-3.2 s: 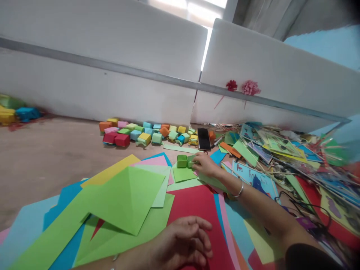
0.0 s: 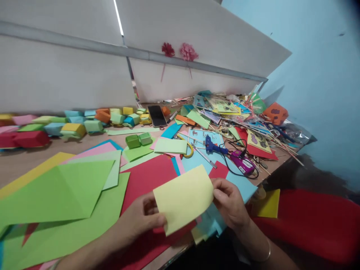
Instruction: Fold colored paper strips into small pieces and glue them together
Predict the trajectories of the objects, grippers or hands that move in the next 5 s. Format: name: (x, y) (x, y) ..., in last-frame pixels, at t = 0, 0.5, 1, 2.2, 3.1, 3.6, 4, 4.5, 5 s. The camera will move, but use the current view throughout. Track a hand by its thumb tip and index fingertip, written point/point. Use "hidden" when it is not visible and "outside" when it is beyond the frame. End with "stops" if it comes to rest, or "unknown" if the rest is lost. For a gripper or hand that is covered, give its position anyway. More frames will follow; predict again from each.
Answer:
pale yellow paper piece: (183, 199) (180, 200) (179, 204) (169, 197) stops
left hand: (167, 214)/(174, 197) (166, 203)/(159, 216) (164, 203)/(161, 211) (148, 197)/(150, 198) (154, 203)/(151, 214) (155, 205)/(156, 215) (151, 203)/(154, 215) (154, 207)/(152, 218) (155, 207)/(153, 216)
right hand: (211, 191)/(212, 197) (199, 191)/(199, 196) (204, 188)/(203, 195) (177, 177)/(180, 182) (184, 187)/(181, 190) (183, 187)/(181, 190) (183, 188)/(181, 191) (183, 187)/(181, 189) (183, 189)/(184, 191)

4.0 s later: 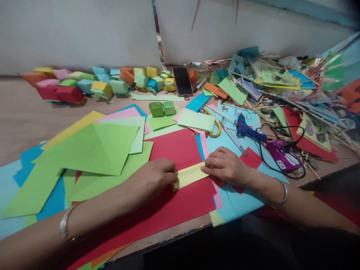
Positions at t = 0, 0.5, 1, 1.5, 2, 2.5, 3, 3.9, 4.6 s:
pale yellow paper piece: (190, 175) (191, 176) (191, 175) (190, 176) (184, 174) (194, 173) (188, 175) (193, 173) (186, 160)
pale green paper strip: (196, 121) (196, 121) (196, 121) (196, 121) (196, 121) (196, 121) (196, 121) (196, 121) (203, 130)
left hand: (173, 177)/(175, 188) (175, 182)/(173, 190) (176, 182)/(173, 188) (176, 183)/(173, 189) (171, 203)/(183, 188) (182, 194)/(188, 186) (181, 224)/(179, 184) (181, 207)/(177, 178) (169, 163)/(173, 162)
right hand: (207, 170)/(203, 171) (207, 169)/(204, 170) (206, 170)/(206, 172) (205, 169)/(208, 172) (193, 182)/(182, 169) (211, 176)/(210, 175) (212, 173)/(210, 175) (229, 146)/(223, 144) (223, 130)/(221, 134)

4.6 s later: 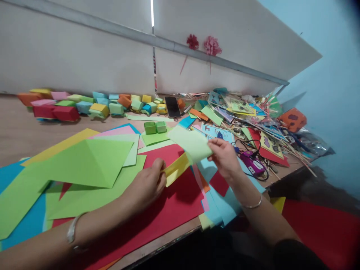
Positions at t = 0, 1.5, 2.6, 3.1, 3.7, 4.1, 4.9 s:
pale yellow paper piece: (177, 169) (172, 165) (178, 164) (187, 171) (184, 174) (184, 177) (184, 177)
pale green paper strip: (190, 143) (192, 175) (182, 202) (176, 219) (172, 212) stops
left hand: (162, 172)/(164, 171) (181, 181)/(172, 188) (177, 185)/(183, 172) (179, 182)/(177, 175) (176, 182)/(176, 183) (176, 184)/(179, 187) (177, 185)/(176, 190)
right hand: (205, 142)/(204, 145) (190, 170)/(189, 166) (197, 162)/(199, 172) (195, 165)/(198, 173) (194, 167)/(193, 167) (202, 166)/(195, 173) (202, 164)/(193, 166)

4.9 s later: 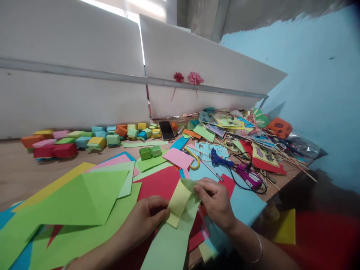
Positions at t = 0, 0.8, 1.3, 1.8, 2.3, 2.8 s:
pale yellow paper piece: (179, 202) (167, 191) (164, 179) stops
pale green paper strip: (170, 241) (179, 228) (178, 223) (185, 208) (183, 208) (175, 208)
left hand: (172, 212)/(172, 218) (165, 191)/(163, 191) (170, 195)/(170, 187) (172, 205)/(169, 219) (170, 213)/(171, 207) (158, 209)/(162, 212)
right hand: (194, 185)/(187, 188) (203, 186)/(203, 192) (212, 179)/(212, 185) (201, 187)/(201, 198) (199, 195)/(201, 200) (185, 198)/(185, 199)

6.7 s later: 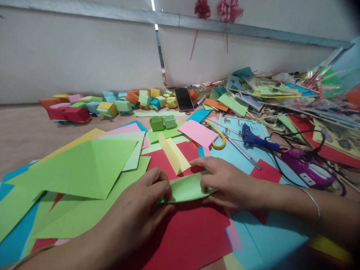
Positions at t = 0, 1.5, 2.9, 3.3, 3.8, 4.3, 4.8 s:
pale green paper strip: (186, 187) (185, 182) (189, 186) (185, 177) (186, 175) (188, 183) (186, 183)
left hand: (168, 198)/(164, 209) (163, 190)/(172, 199) (173, 191)/(165, 196) (163, 183)/(161, 197) (169, 185)/(164, 196) (171, 178)/(170, 186) (168, 180)/(166, 189)
right hand: (199, 195)/(204, 192) (207, 183)/(209, 190) (203, 179)/(204, 176) (204, 169)/(204, 172) (206, 164)/(206, 168) (205, 170)/(210, 179) (200, 170)/(213, 176)

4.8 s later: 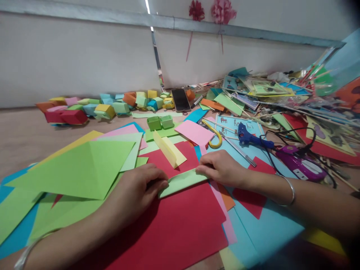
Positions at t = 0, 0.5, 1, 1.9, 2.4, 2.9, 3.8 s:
left hand: (165, 179)/(163, 188) (164, 178)/(166, 188) (177, 183)/(176, 190) (171, 191)/(185, 186) (150, 224)/(152, 232) (165, 190)/(169, 189) (171, 175)/(173, 171)
right hand: (196, 169)/(209, 174) (196, 170)/(204, 170) (190, 178)/(192, 181) (197, 185)/(195, 192) (201, 187)/(199, 196) (193, 182)/(190, 180) (201, 161)/(197, 162)

